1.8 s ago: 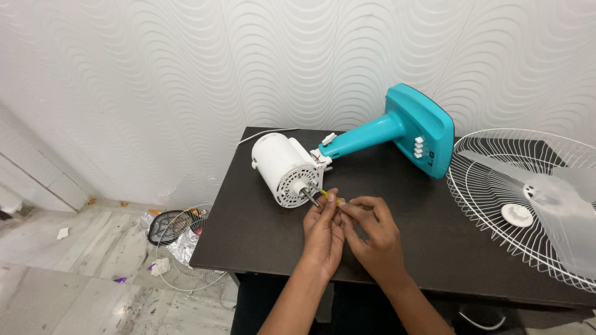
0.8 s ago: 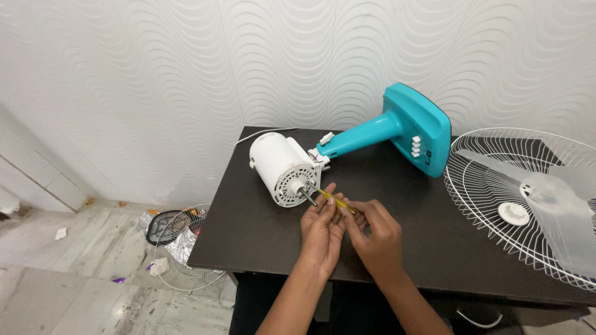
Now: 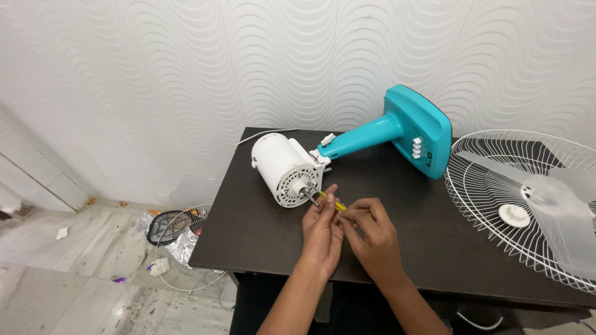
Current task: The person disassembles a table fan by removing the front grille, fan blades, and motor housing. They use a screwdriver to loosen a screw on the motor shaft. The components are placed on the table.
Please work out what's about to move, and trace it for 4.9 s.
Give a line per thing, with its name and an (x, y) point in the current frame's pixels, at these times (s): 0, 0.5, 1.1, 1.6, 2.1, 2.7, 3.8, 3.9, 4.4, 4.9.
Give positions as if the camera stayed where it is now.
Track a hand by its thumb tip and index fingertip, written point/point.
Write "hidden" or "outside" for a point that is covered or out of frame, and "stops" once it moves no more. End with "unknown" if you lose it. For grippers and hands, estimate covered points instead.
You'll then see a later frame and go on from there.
yellow-handled screwdriver: (336, 203) (339, 203) (338, 201) (337, 201) (336, 199) (337, 200) (347, 182) (327, 185) hidden hidden
left hand: (329, 196)/(336, 186) (329, 196)/(335, 187) (331, 198)/(333, 186) (330, 196)/(333, 186) (330, 196)/(334, 188) (330, 197)/(334, 186) (323, 213)/(317, 197) (319, 212)/(315, 198) (315, 213)/(312, 202) (316, 216)/(313, 200)
right hand: (341, 219)/(344, 212) (343, 217)/(348, 204) (346, 211)/(351, 201) (346, 214)/(348, 204) (345, 215)/(346, 206) (346, 211)/(350, 201) (327, 177)/(331, 176) (314, 189)/(315, 179) (307, 187)/(310, 183) (312, 188)/(314, 183)

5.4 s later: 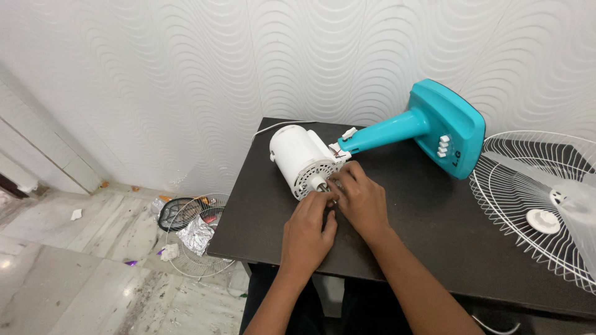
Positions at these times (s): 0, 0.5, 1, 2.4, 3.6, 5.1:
yellow-handled screwdriver: hidden hidden hidden (411, 204) (414, 191) (411, 200)
left hand: (333, 214)/(333, 198) (333, 214)/(331, 198) (333, 214)/(331, 197) (389, 199)/(391, 190) (400, 214)/(399, 194) (398, 214)/(399, 203)
right hand: (329, 184)/(334, 178) (333, 186)/(330, 177) (328, 186)/(333, 180) (398, 197)/(397, 189) (395, 184)/(395, 182) (504, 215)/(501, 212)

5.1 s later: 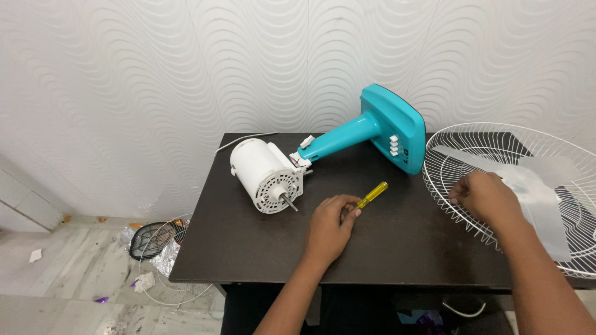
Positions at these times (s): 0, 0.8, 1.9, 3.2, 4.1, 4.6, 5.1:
yellow-handled screwdriver: (369, 197) (366, 198) (324, 206) (318, 201) (308, 198) (313, 198) (314, 198)
left hand: (359, 212)/(359, 201) (349, 210)/(353, 197) (293, 201)/(266, 171) (310, 208)/(273, 174) (276, 195)/(277, 172) stops
right hand: (457, 201)/(455, 199) (388, 204)/(377, 178) (318, 205)/(313, 201) (312, 200)/(307, 192) (317, 204)/(304, 189) (316, 200)/(314, 186) (314, 200)/(315, 188)

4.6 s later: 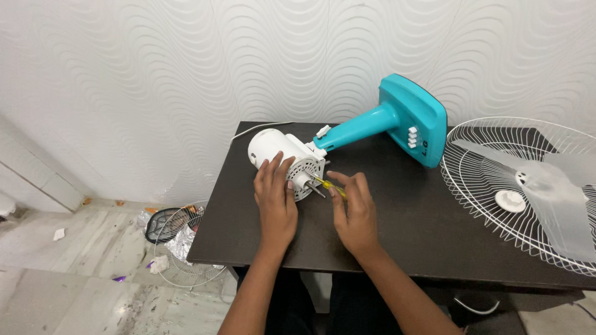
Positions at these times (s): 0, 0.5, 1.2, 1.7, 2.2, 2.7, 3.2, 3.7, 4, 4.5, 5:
left hand: (292, 182)/(293, 158) (291, 183)/(293, 159) (290, 184)/(291, 159) (291, 185)/(291, 160) (295, 184)/(286, 167) (325, 190)/(333, 207) (334, 186)/(337, 202) (333, 185)/(339, 200) (337, 183)/(341, 199) (334, 185)/(336, 196) (337, 184)/(344, 192)
right hand: (333, 188)/(331, 175) (331, 189)/(332, 177) (333, 188)/(329, 182) (333, 188)/(331, 180) (340, 187)/(337, 177) (337, 194)/(333, 176) (339, 197)/(338, 176) (344, 195)/(345, 187) (345, 195)/(343, 187) (348, 192)/(347, 189) (349, 191)/(348, 188)

